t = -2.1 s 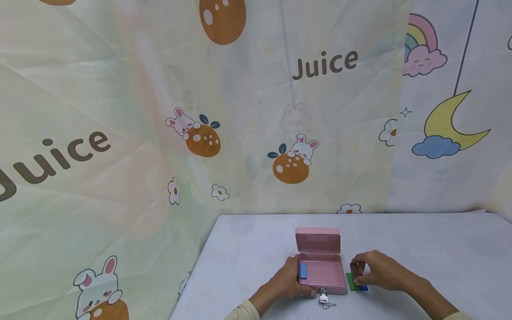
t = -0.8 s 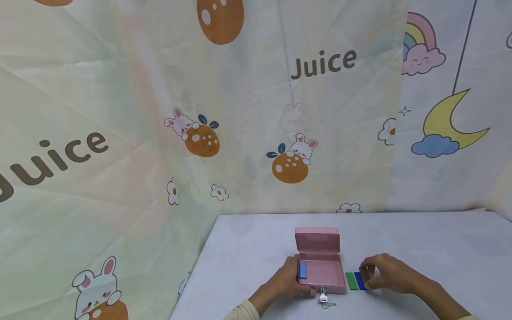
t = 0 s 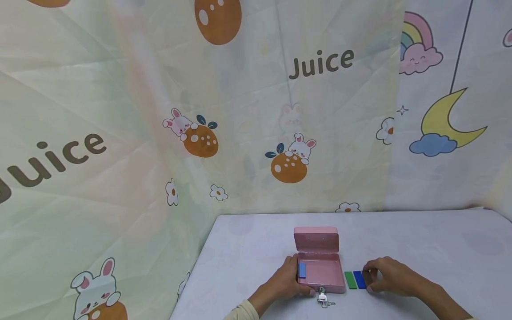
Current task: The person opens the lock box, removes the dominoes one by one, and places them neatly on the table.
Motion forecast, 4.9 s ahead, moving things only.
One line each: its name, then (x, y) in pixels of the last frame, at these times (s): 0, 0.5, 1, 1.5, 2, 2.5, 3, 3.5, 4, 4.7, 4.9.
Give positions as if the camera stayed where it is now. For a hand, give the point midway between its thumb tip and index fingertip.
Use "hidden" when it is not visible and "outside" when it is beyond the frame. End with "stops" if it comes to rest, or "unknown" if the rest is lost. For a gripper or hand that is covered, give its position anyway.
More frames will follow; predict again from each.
right hand: (367, 285) (370, 284) (369, 284) (368, 280) (345, 270) (318, 270) (307, 273) (304, 275) stops

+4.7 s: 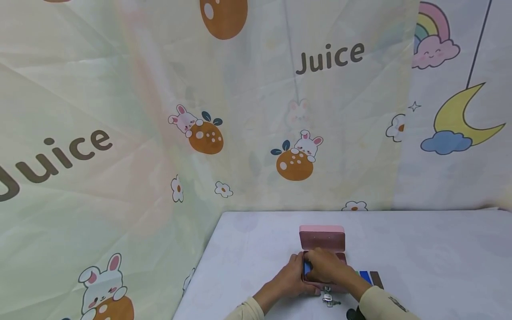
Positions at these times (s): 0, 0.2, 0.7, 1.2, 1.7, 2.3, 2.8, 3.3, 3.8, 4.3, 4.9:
light blue domino: (307, 268) (307, 268) (307, 267) (307, 266) (309, 265) (316, 265) (320, 265) (324, 265) (328, 265) (331, 266) (338, 266)
right hand: (307, 273) (307, 273) (306, 273) (307, 273) (311, 272) (314, 270) (321, 273) (325, 273) (329, 274) (332, 274) (337, 272)

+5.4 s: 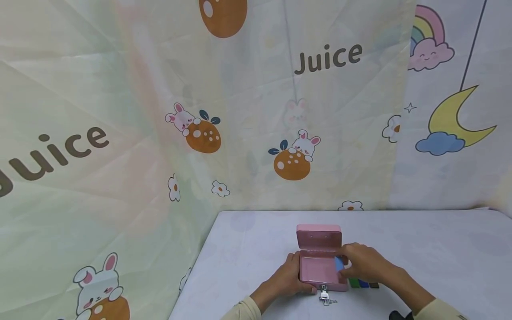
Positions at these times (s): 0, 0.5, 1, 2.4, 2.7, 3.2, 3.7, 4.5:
light blue domino: (339, 264) (344, 265) (348, 266) (362, 272) (365, 274) (369, 274) (376, 275) (384, 277)
right hand: (339, 270) (345, 270) (349, 272) (362, 278) (364, 280) (368, 281) (375, 281) (384, 283)

